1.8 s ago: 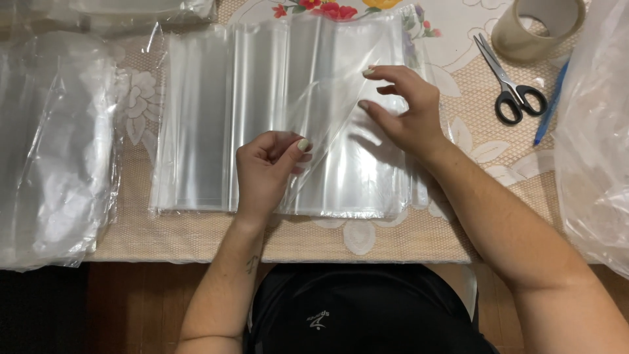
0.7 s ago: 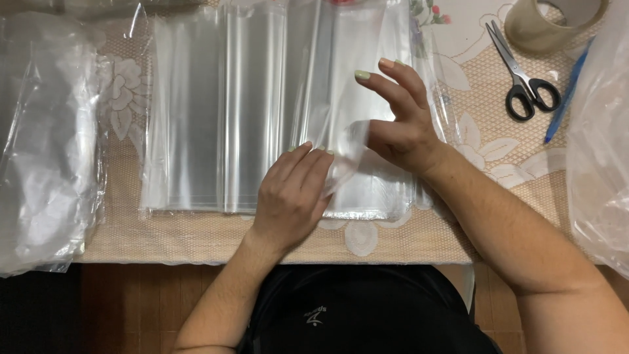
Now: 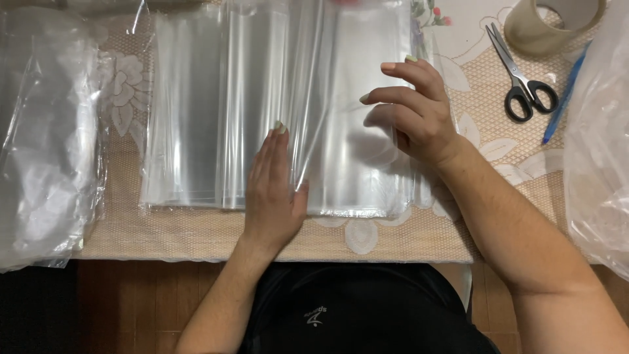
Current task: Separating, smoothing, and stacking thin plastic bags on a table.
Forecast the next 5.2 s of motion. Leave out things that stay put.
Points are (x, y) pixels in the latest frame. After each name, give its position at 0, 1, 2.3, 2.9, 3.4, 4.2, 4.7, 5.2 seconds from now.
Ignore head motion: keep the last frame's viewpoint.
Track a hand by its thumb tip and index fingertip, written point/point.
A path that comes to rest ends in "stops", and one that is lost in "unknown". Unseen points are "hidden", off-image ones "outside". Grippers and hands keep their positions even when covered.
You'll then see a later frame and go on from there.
left hand: (301, 178)/(283, 133) (237, 173)/(233, 170) (213, 200)/(221, 190) (352, 212)/(369, 196) (341, 200)/(358, 183) (339, 159)/(333, 158) (378, 208)/(372, 176) (342, 202)/(351, 196)
right hand: (377, 110)/(371, 120) (415, 103)/(416, 107) (391, 134)/(382, 141) (380, 144)/(371, 136) (366, 123)/(358, 118) (369, 129)/(359, 128) (367, 118)/(363, 118) (370, 120)/(363, 122)

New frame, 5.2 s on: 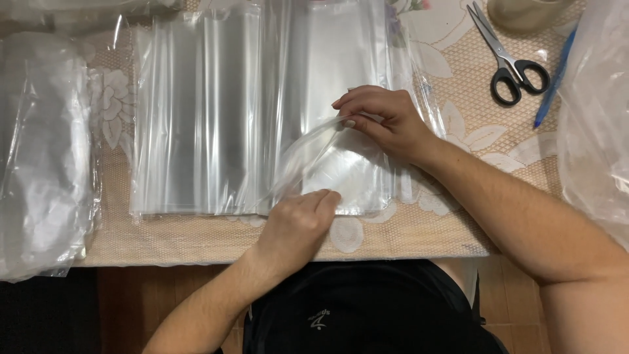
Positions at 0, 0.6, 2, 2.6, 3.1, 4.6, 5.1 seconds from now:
left hand: (325, 202)/(335, 196) (310, 145)/(312, 139) (332, 177)/(344, 167) (339, 179)/(363, 173) (315, 160)/(331, 157) (327, 191)/(330, 190) (335, 194)/(328, 204)
right hand: (344, 118)/(339, 120) (348, 113)/(337, 118) (334, 125)/(332, 120) (330, 145)/(326, 145) (329, 138)/(325, 135) (304, 127)/(290, 122) (304, 133)/(292, 128)

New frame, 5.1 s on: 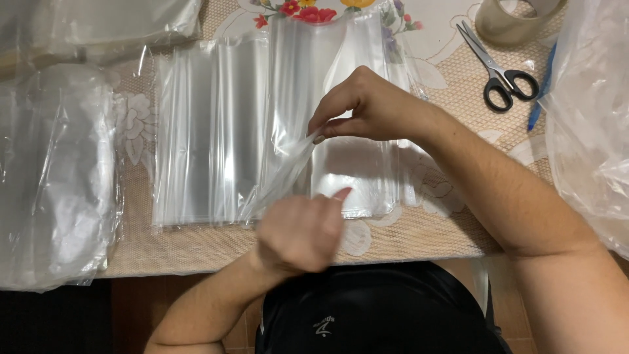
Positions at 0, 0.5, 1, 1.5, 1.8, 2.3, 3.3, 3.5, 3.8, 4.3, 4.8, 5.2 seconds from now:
left hand: (345, 194)/(338, 204) (340, 206)/(351, 207) (333, 203)/(344, 186) (319, 181)/(328, 177) (311, 171)/(318, 169) (341, 218)/(358, 196) (318, 171)/(301, 175) (376, 220)/(363, 175) (330, 220)/(350, 194) (330, 183)/(329, 181) (312, 180)/(307, 169) (356, 217)/(361, 192)
right hand: (314, 139)/(303, 135) (312, 141)/(308, 139) (311, 131)/(306, 127) (307, 137)/(298, 135) (318, 155)/(300, 138) (308, 138)/(307, 141) (324, 146)/(315, 139) (310, 138)/(312, 137) (305, 130)/(310, 132) (311, 141)/(305, 140) (317, 153)/(313, 144) (317, 132)/(316, 131)

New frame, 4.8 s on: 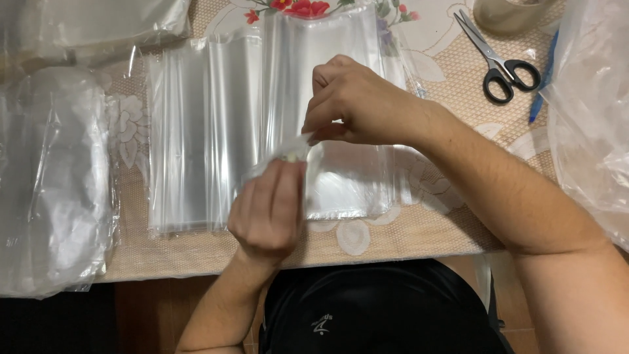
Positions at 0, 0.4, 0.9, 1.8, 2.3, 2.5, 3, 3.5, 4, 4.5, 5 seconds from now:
left hand: (305, 180)/(299, 168) (353, 215)/(358, 189) (336, 204)/(337, 216) (290, 165)/(291, 158) (326, 228)/(349, 202) (318, 221)/(336, 213) (342, 206)/(335, 216) (327, 203)/(328, 198) (297, 169)/(295, 168) (335, 221)/(357, 202) (328, 200)/(329, 206)
right hand: (310, 151)/(306, 142) (310, 130)/(308, 129) (314, 131)/(310, 131) (315, 144)/(310, 133) (310, 133)/(308, 127) (310, 132)/(307, 127) (311, 132)/(305, 128) (313, 133)/(306, 129) (323, 165)/(304, 131) (311, 138)/(303, 132) (311, 137)/(303, 132)

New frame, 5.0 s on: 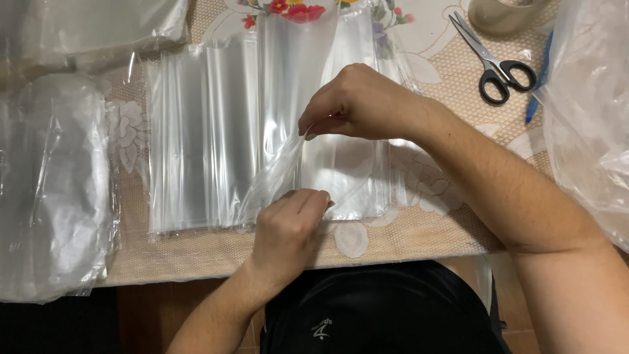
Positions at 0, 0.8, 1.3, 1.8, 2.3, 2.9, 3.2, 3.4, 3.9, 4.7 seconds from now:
stack of clear plastic bags: (271, 123) (270, 125) (268, 125) (265, 126) (260, 116) (269, 99) (267, 100) (265, 97) (253, 96) (258, 100)
left hand: (326, 201)/(327, 206) (292, 165)/(285, 167) (290, 188)/(218, 180) (291, 203)/(297, 175) (290, 198)/(299, 169) (289, 156)/(301, 140) (288, 152)/(300, 123) (312, 152)/(322, 118) (295, 131)/(274, 91) (319, 126)/(334, 111)
right hand: (308, 138)/(300, 133) (319, 157)/(305, 134) (311, 129)/(294, 128) (351, 56)/outside (325, 34)/(330, 23) (348, 16)/(351, 11) (340, 14)/outside (347, 14)/outside (355, 124)/(339, 93) (351, 110)/(353, 99)

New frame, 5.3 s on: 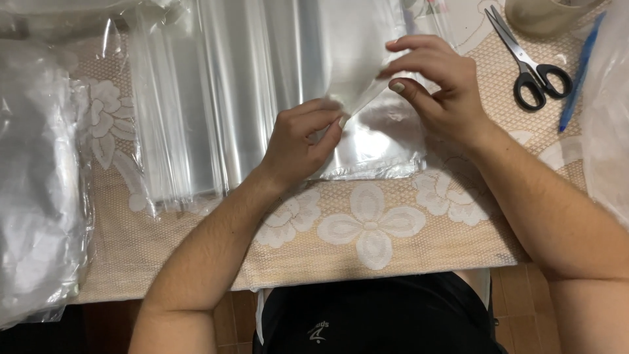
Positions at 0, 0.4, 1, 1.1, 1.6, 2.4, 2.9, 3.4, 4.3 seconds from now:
left hand: (343, 122)/(351, 119) (319, 114)/(313, 83) (358, 147)/(352, 123) (348, 134)/(351, 123) (351, 135)/(340, 132) (337, 109)/(335, 106) (354, 130)/(347, 112) (333, 122)/(348, 87) (346, 128)/(340, 127)
right hand: (387, 81)/(384, 69) (403, 150)/(373, 124) (378, 107)/(375, 104) (381, 98)/(377, 98) (398, 110)/(393, 64) (395, 106)/(390, 98) (388, 86)/(388, 83) (420, 122)/(399, 99) (409, 88)/(408, 71)

